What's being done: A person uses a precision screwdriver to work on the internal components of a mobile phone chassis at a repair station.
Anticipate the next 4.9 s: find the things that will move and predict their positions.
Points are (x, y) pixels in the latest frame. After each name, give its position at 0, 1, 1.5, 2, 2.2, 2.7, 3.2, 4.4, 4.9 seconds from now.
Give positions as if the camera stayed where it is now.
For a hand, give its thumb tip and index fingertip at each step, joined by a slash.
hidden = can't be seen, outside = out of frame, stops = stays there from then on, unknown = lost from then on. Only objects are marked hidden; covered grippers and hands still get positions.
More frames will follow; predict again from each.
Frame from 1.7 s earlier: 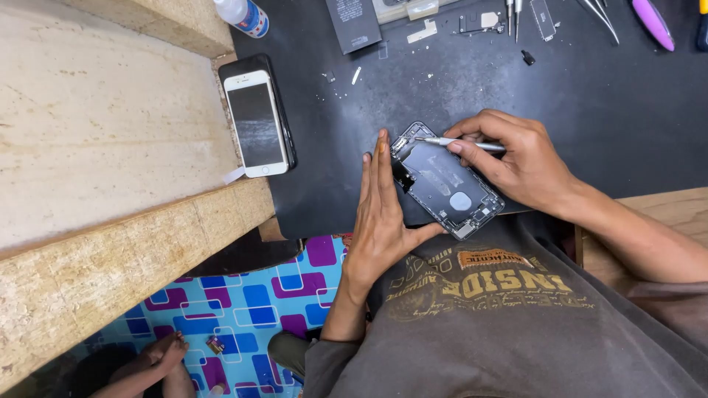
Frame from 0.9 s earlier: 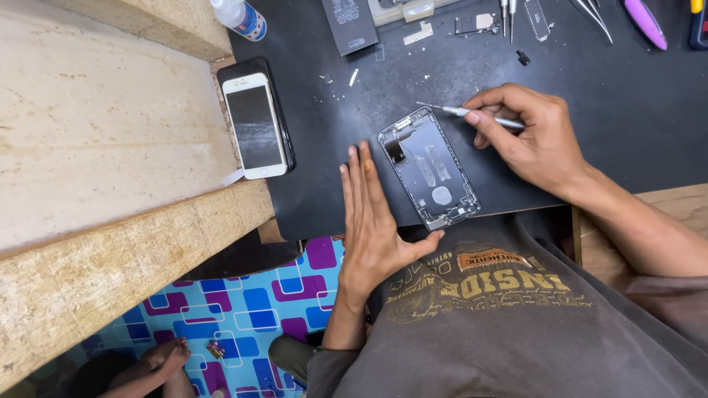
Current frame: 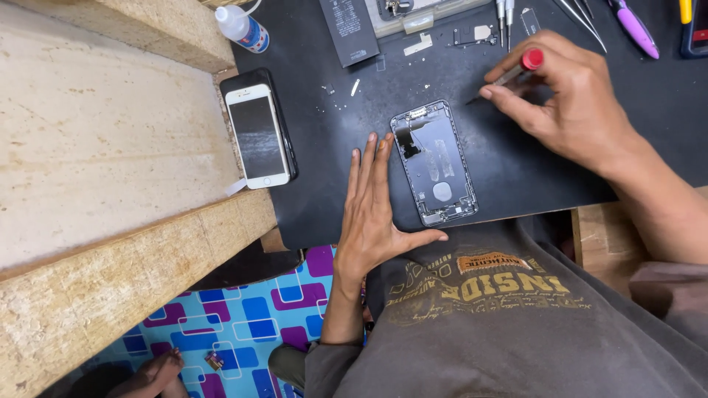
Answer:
red-capped precision screwdriver: (507, 77) (455, 43) (449, 41) (470, 22) (470, 23) (474, 22) (476, 20) (446, 81) (444, 81)
left hand: (451, 237)/(385, 141) (448, 231)/(397, 155) (446, 225)/(398, 155) stops
right hand: (483, 91)/(491, 80) (437, 58)/(477, 2) (432, 58)/outside (448, 31)/outside (448, 30)/outside (453, 26)/outside (458, 22)/outside (429, 95)/(463, 50) (427, 94)/(460, 50)

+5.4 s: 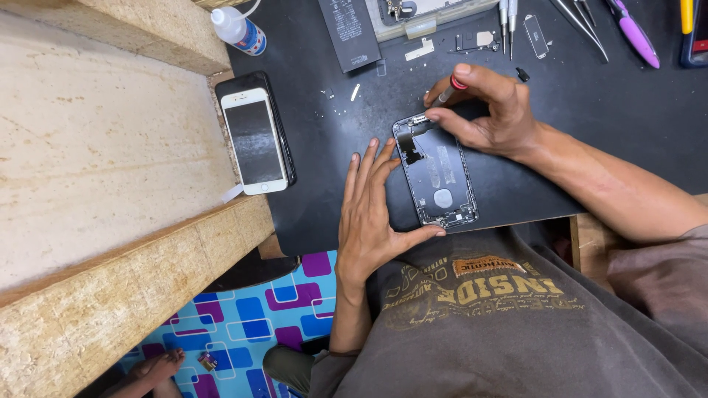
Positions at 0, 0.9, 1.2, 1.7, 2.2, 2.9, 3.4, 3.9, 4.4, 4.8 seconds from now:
red-capped precision screwdriver: (445, 96) (442, 99) (439, 104) (439, 98) (463, 64) (451, 60) (457, 52) (467, 36) stops
right hand: (429, 113)/(463, 68) (425, 107)/(448, 76) (421, 110)/(441, 84) (427, 106)/(443, 79) (443, 74)/(496, 25) (433, 76)/(475, 27) (438, 64)/(485, 15) (447, 46)/outside (446, 46)/outside (446, 52)/outside

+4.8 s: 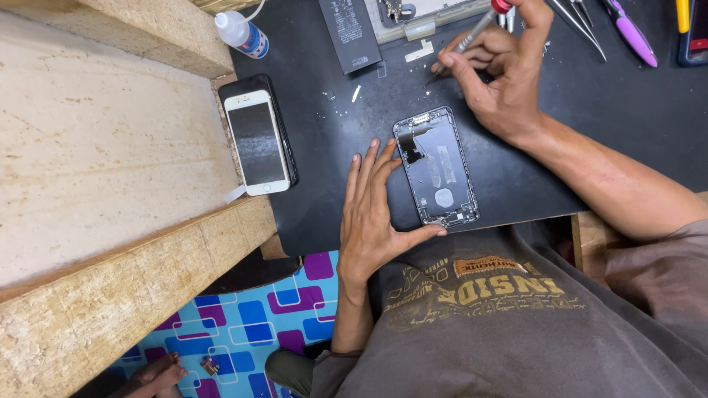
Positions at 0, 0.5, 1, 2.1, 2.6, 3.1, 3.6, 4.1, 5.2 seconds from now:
red-capped precision screwdriver: (467, 42) (441, 94) (438, 96) (422, 109) (419, 110) (419, 112) (420, 113) (417, 112) (485, 44)
right hand: (446, 53)/(500, 1) (425, 107)/(461, 68) (423, 109)/(454, 66) (414, 120)/(426, 89) (410, 121)/(418, 92) (410, 133)/(420, 94) (413, 126)/(420, 95) (407, 122)/(418, 93) (463, 57)/(520, 6)

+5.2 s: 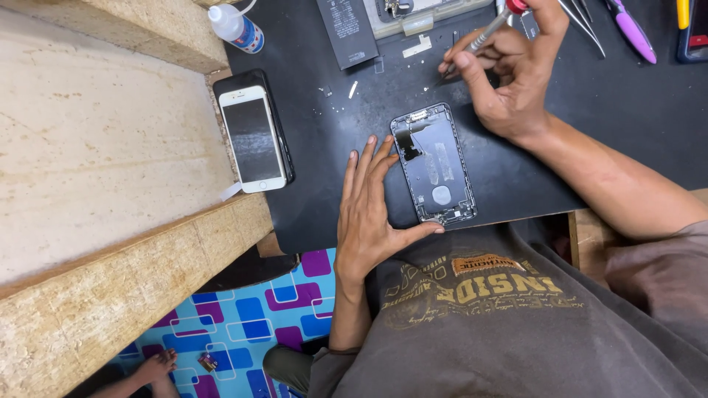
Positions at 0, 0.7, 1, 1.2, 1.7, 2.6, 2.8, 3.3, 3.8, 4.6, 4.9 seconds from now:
red-capped precision screwdriver: (482, 39) (439, 82) (436, 81) (433, 83) (430, 84) (445, 52) (445, 53) (444, 51) (447, 42) (452, 41) (447, 75)
right hand: (460, 52)/outside (436, 89)/(434, 82) (438, 89)/(433, 82) (436, 90)/(431, 80) (437, 88)/(434, 80) (432, 69)/(467, 6) (432, 68)/(464, 9) (431, 64)/(463, 8) (434, 55)/outside (437, 53)/outside (429, 92)/(466, 37)

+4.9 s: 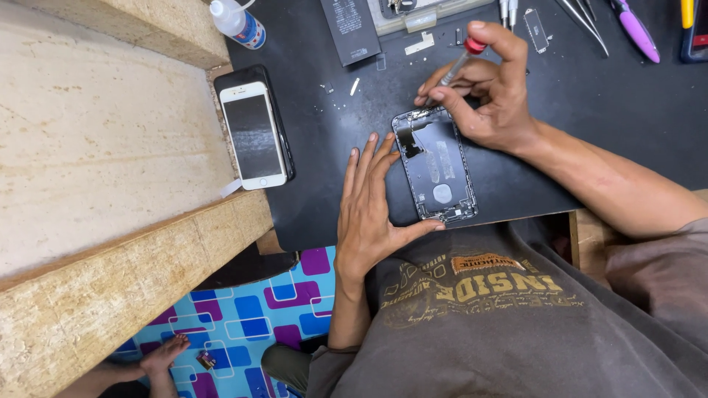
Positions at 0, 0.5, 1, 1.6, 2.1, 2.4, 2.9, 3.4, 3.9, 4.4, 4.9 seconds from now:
red-capped precision screwdriver: (451, 73) (444, 77) (441, 82) (424, 110) (425, 109) (423, 111) (427, 105) (430, 104) (429, 99) (432, 97) (467, 39)
left hand: (447, 226)/(399, 152) (448, 225)/(399, 151) (448, 226)/(399, 151) (448, 227)/(398, 152) (447, 228)/(399, 155) (448, 227)/(399, 153) (452, 228)/(401, 153) (412, 160)/(417, 156) (409, 165)/(413, 161) (405, 170)/(407, 168) (446, 180)/(416, 159)
right hand: (433, 90)/(472, 34) (428, 94)/(459, 38) (427, 99)/(455, 48) (415, 120)/(427, 89) (414, 117)/(426, 88) (414, 117)/(419, 92) (408, 113)/(425, 84) (418, 109)/(429, 84) (418, 107)/(433, 76) (423, 106)/(440, 68) (451, 52)/outside

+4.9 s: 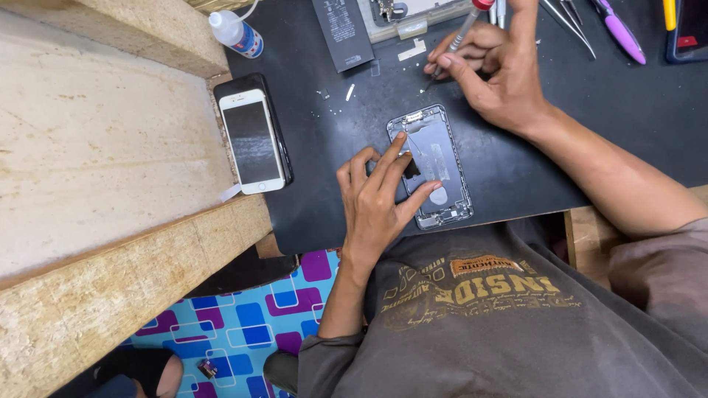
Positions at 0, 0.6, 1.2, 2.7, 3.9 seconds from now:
red-capped precision screwdriver: (456, 43) (450, 42) (431, 86) (426, 118) (457, 79)
right hand: (441, 56)/outside (453, 55)/(441, 34) (432, 92)/(435, 88) (429, 120)/(435, 108) (438, 89)/(449, 79)

